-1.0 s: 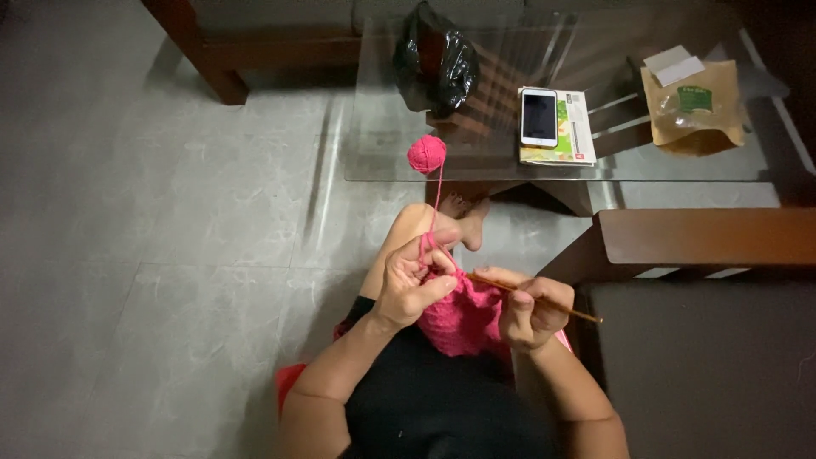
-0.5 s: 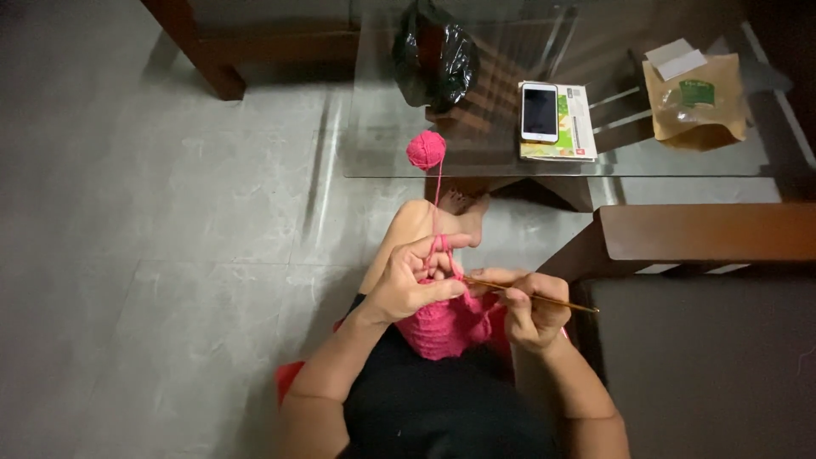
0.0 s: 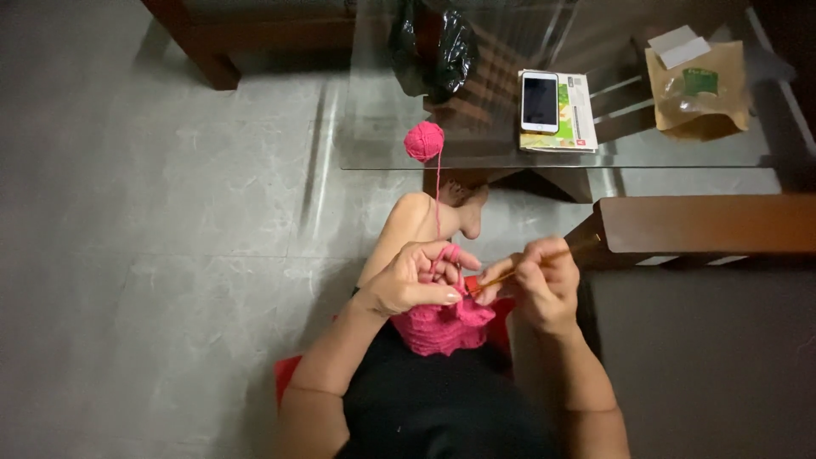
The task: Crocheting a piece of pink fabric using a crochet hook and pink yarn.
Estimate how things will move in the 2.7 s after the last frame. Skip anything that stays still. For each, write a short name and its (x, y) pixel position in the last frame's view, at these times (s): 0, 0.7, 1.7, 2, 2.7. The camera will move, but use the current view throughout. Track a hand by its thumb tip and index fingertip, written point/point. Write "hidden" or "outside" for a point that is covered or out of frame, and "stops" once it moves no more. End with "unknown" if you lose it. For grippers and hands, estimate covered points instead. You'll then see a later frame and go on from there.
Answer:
gold crochet hook: (523, 269) (505, 246) (502, 267) (500, 261) (512, 257)
pink crocheted fabric: (444, 324) (466, 305) (479, 324) (476, 322) (475, 309)
left hand: (460, 299)/(475, 262) (439, 275)/(438, 273) (460, 292)/(457, 257) (432, 273)/(419, 287) (484, 258)/(445, 197)
right hand: (522, 260)/(530, 263) (482, 253)/(488, 254) (494, 262)/(497, 266) (496, 253)/(496, 254) (509, 257)/(515, 260)

